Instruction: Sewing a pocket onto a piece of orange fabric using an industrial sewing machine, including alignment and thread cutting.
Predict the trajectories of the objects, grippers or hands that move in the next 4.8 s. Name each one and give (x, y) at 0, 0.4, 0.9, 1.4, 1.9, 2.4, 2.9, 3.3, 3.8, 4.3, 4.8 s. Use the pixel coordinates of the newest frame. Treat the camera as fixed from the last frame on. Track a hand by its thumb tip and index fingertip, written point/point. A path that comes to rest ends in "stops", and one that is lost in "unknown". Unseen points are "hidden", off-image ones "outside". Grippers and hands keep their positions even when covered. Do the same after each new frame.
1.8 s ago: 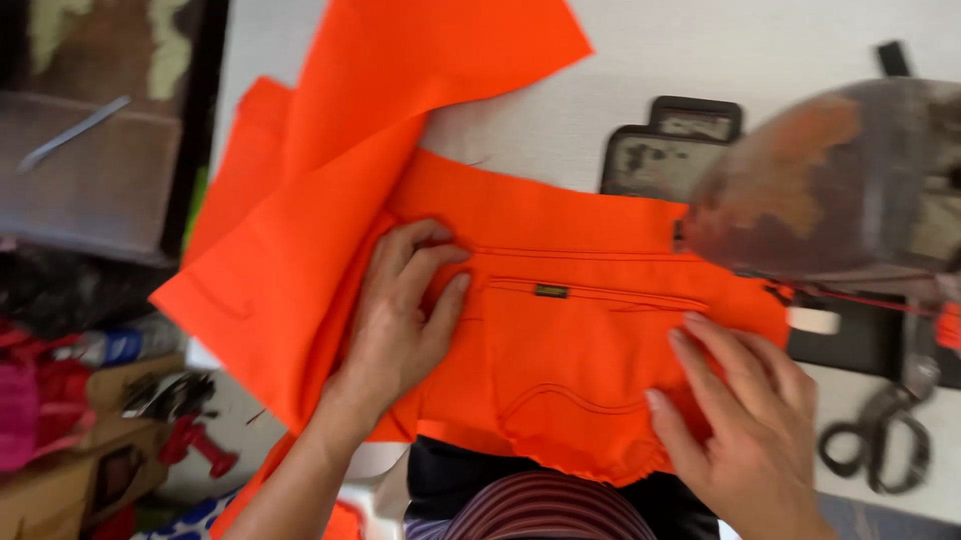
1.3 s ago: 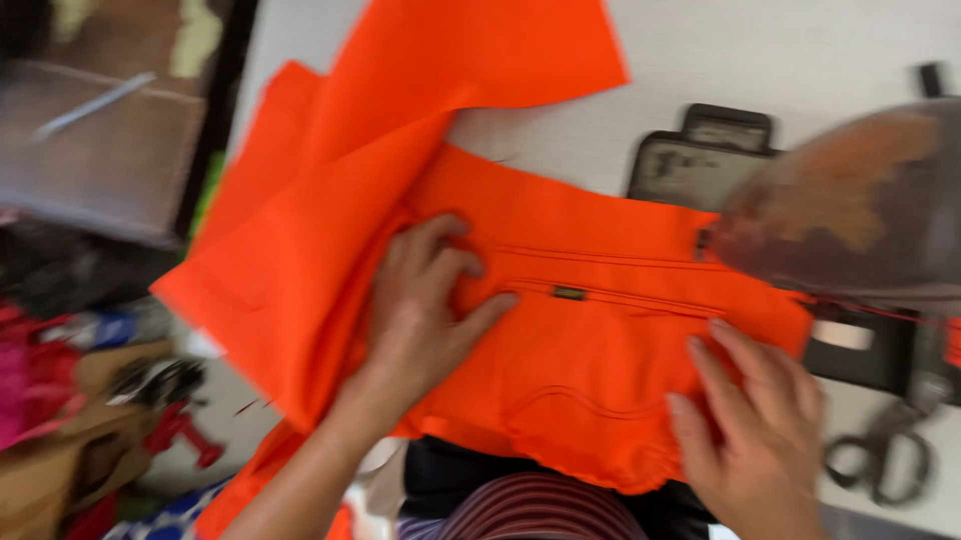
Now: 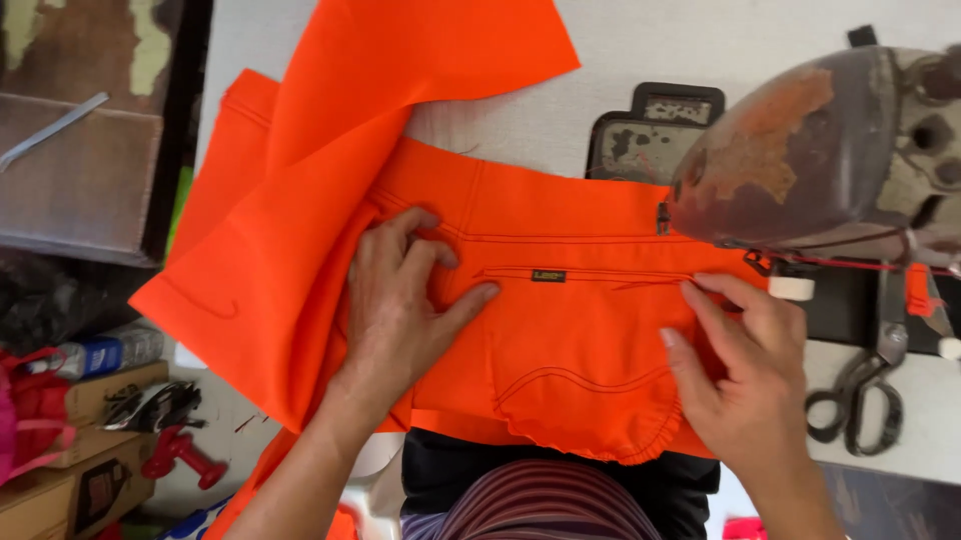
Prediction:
orange pocket with black label: (586, 363) (550, 356) (555, 353) (551, 356) (555, 354) (555, 360) (553, 362) (550, 357) stops
large metal scissors: (881, 355) (881, 355) (881, 355) (881, 355) (881, 355) (878, 366) (682, 522) (652, 472) (926, 408) stops
left hand: (491, 286)/(448, 266) (489, 259)/(510, 239) (649, 282)/(645, 264) (640, 263)/(627, 268) (639, 285)/(648, 262) (644, 294)/(645, 270) (644, 296)/(646, 273) (642, 295)/(644, 269) (631, 274)/(629, 277) (632, 268)/(633, 273) (633, 265)/(633, 270)
right hand: (671, 328)/(686, 288) (622, 341)/(650, 287) (656, 311)/(685, 260) (636, 289)/(647, 254) (735, 386)/(733, 388) (850, 431)/(881, 402) outside/(673, 499) (639, 536)/(664, 459) (882, 459)/(916, 420) (676, 291)/(661, 282) (660, 288)/(656, 277)

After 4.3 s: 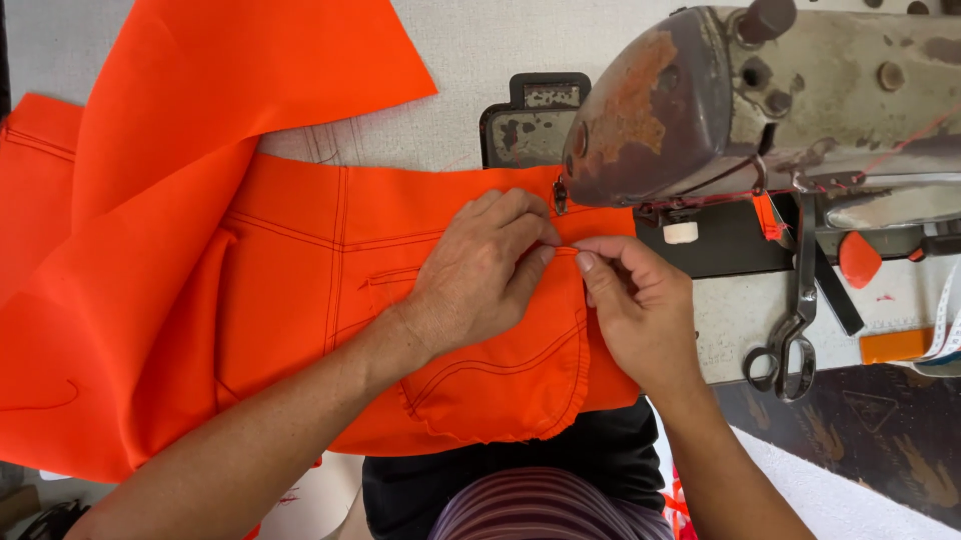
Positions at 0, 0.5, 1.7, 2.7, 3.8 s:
left hand: (548, 244)/(550, 248) (549, 240)/(549, 246) (551, 242)/(553, 253) (557, 248)/(551, 248) (393, 288)/(365, 262)
right hand: (590, 257)/(576, 252) (577, 256)/(571, 247) (584, 347)/(594, 321) (571, 322)/(588, 371) (547, 328)/(554, 276)

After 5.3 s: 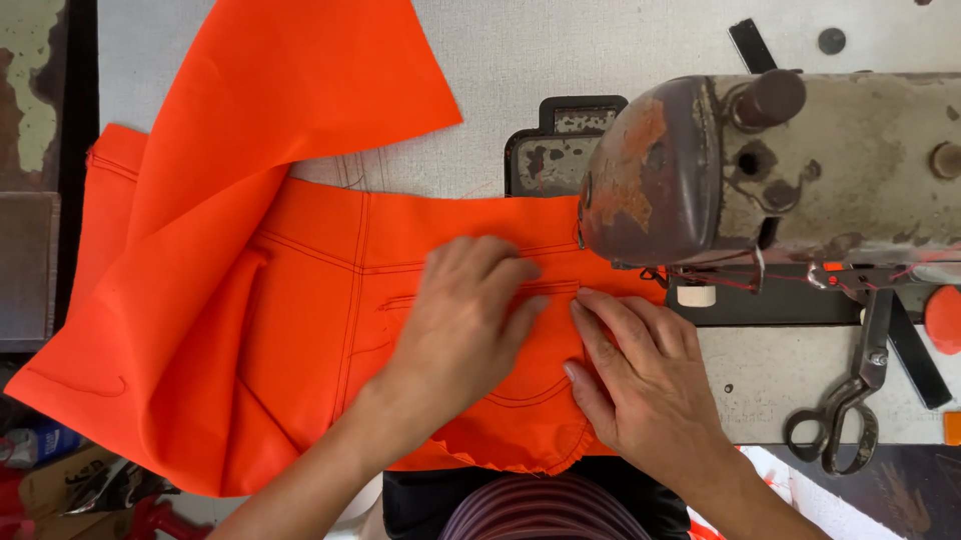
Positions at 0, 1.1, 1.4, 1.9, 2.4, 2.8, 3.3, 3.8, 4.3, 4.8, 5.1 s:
large orange trouser fabric: (308, 258) (308, 258) (308, 258) (308, 258) (308, 258) (308, 258) (308, 258) (308, 258) (308, 258) (310, 232) (314, 215)
orange pocket with black label: (503, 375) (507, 376) (497, 380) (496, 386) (495, 385) (491, 386) (489, 380) (496, 386) (493, 387) (495, 346) (495, 329)
left hand: (540, 298)/(536, 276) (486, 299)/(461, 299) (404, 304)/(393, 308) (398, 306)/(388, 314) (384, 311)/(379, 318) (382, 310)/(375, 322) (386, 310)/(383, 312) (386, 308)/(381, 315) (543, 365)/(561, 337) (564, 336)/(583, 278) (567, 320)/(586, 263)
right hand: (569, 360)/(574, 309) (571, 360)/(574, 307) (568, 364)/(573, 307) (566, 369)/(571, 314) (567, 371)/(573, 318) (564, 368)/(573, 320) (573, 363)/(577, 316) (573, 364)/(578, 312) (573, 364)/(574, 317) (578, 339)/(587, 276) (579, 325)/(590, 263)

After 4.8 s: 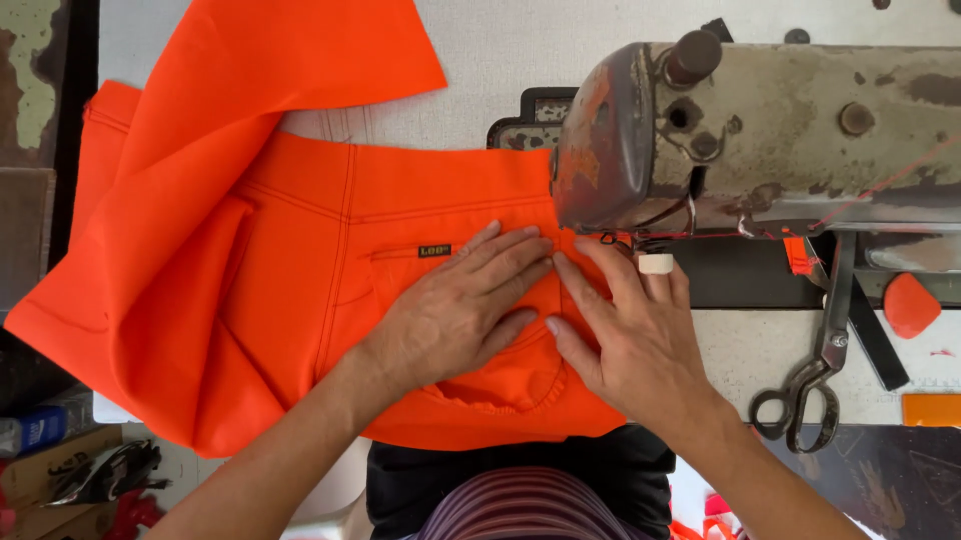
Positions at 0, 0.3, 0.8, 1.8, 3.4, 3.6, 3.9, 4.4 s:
orange pocket with black label: (471, 322) (472, 307) (478, 305) (475, 308) (476, 303) (479, 309) (479, 316) (471, 308)
left hand: (537, 313)/(556, 257) (541, 298)/(559, 243) (544, 300)/(559, 246) (554, 311)/(569, 260) (534, 325)/(568, 286) (527, 331)/(568, 298) (525, 333)/(558, 294) (514, 277)/(548, 264)
right hand: (552, 318)/(561, 257) (553, 304)/(565, 245) (656, 231)/(653, 231) (931, 301)/(920, 278) unknown

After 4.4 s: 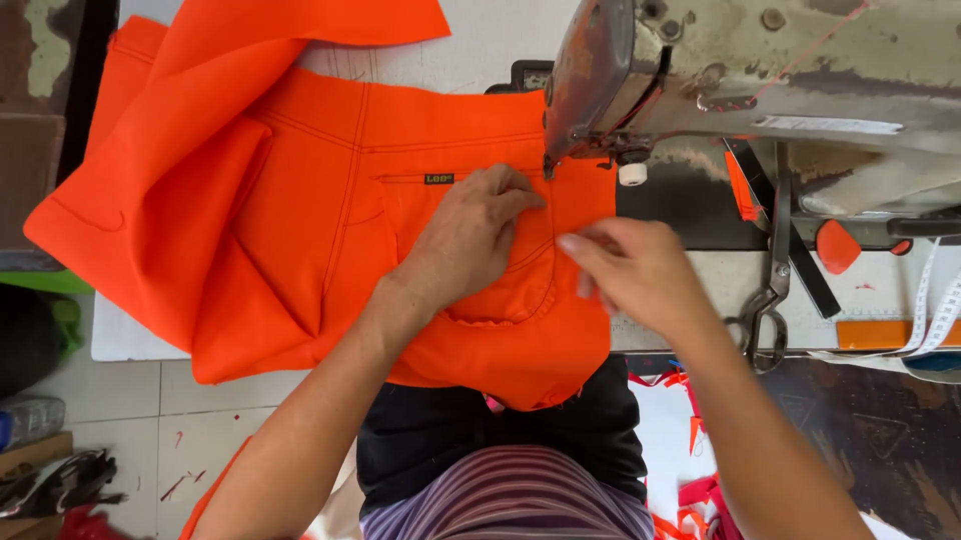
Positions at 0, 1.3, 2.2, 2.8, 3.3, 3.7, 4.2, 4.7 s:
left hand: (510, 216)/(540, 205) (511, 299)/(527, 295) (505, 327)/(508, 329) (489, 349)/(481, 348) (529, 310)/(521, 309) (520, 316)/(514, 325) (505, 334)/(498, 324) (489, 346)/(492, 340)
right hand: (569, 246)/(574, 252) (561, 286)/(547, 279) (541, 308)/(545, 305) (539, 310)/(547, 312) (539, 304)/(545, 306) (537, 308)/(543, 309) (530, 325)/(526, 317) (530, 340)/(523, 325)

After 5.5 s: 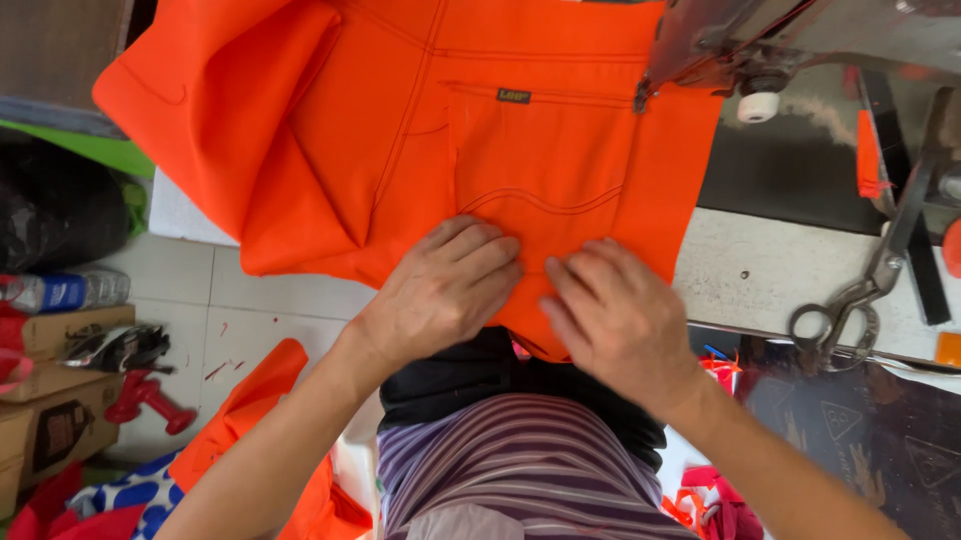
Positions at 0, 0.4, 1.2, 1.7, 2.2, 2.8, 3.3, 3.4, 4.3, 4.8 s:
large orange trouser fabric: (375, 84) (375, 84) (375, 84) (375, 84) (375, 84) (375, 84) (377, 56) (373, 62) (371, 51) (372, 32)
orange pocket with black label: (538, 180) (535, 179) (533, 167) (536, 178) (532, 174) (535, 177) (535, 170) (533, 177) (543, 154) (545, 134)
left hand: (528, 272)/(516, 275) (586, 240)/(606, 170) (531, 202)/(529, 116) (481, 173)/(474, 85) (481, 176)/(472, 88) (482, 182)/(468, 91) (611, 212)/(637, 147) (608, 225)/(636, 156) (617, 210)/(637, 128) (619, 191)/(629, 82)
right hand: (543, 298)/(551, 264) (589, 318)/(593, 271) (596, 276)/(595, 227) (593, 290)/(587, 237) (602, 261)/(581, 238) (599, 275)/(587, 247) (600, 280)/(591, 241) (603, 282)/(594, 242) (612, 263)/(603, 225) (615, 244)/(609, 204)

